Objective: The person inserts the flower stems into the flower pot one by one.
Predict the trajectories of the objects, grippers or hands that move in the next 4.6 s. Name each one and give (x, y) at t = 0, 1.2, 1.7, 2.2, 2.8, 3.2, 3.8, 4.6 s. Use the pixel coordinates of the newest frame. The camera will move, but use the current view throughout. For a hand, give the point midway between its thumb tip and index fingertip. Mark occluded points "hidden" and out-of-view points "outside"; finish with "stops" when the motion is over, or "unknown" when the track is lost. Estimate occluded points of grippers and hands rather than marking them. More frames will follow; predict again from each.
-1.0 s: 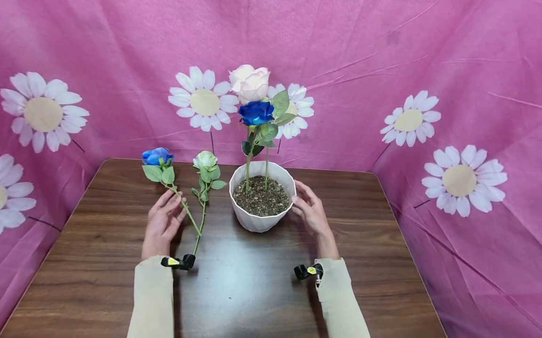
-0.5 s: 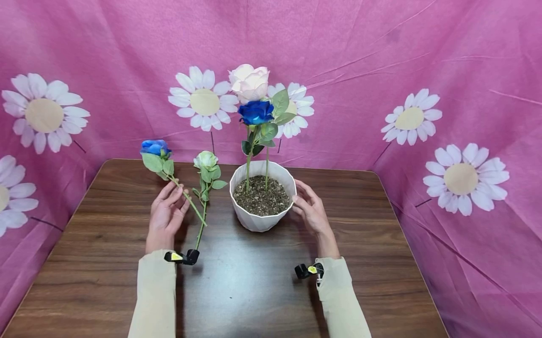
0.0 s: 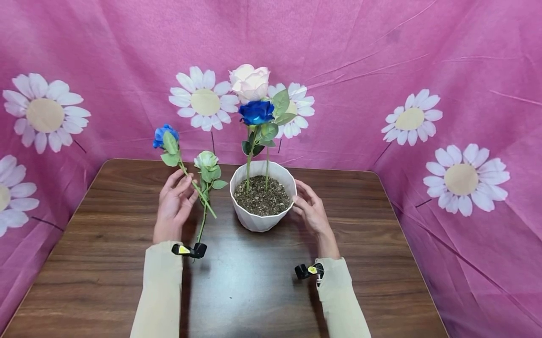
light blue artificial rose: (180, 163) (199, 144) (223, 146) (245, 146) (277, 146) (286, 149) (282, 155) (288, 157)
left hand: (189, 173) (214, 156) (237, 162) (255, 166) (280, 169) (284, 170) (281, 177) (283, 180)

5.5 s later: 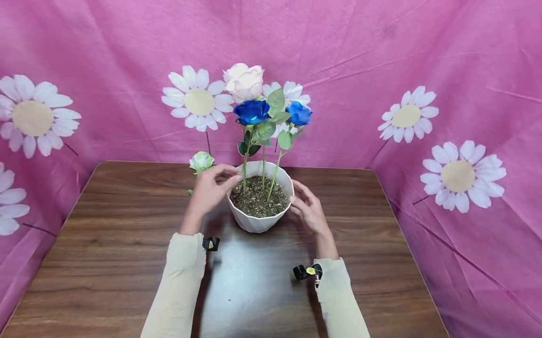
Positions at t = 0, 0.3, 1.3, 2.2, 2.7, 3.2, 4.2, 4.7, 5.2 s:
pale green artificial rose: (200, 166) (200, 166) (200, 166) (204, 197) (201, 191) (183, 176) (179, 160) (197, 136) (241, 136)
left hand: (243, 174) (217, 174) (197, 209) (208, 216) (208, 211) (201, 192) (204, 167) (231, 168) (251, 169)

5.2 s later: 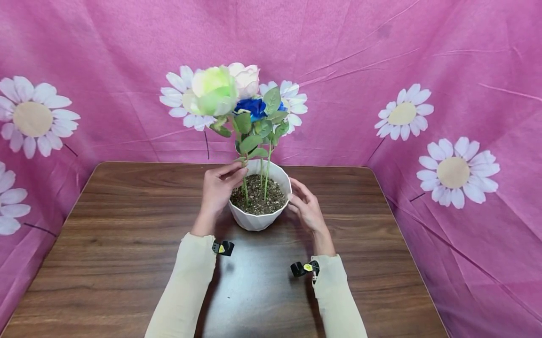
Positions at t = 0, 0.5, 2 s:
pale green artificial rose: (237, 134) (260, 143) (271, 151)
left hand: (249, 168) (260, 169) (261, 181)

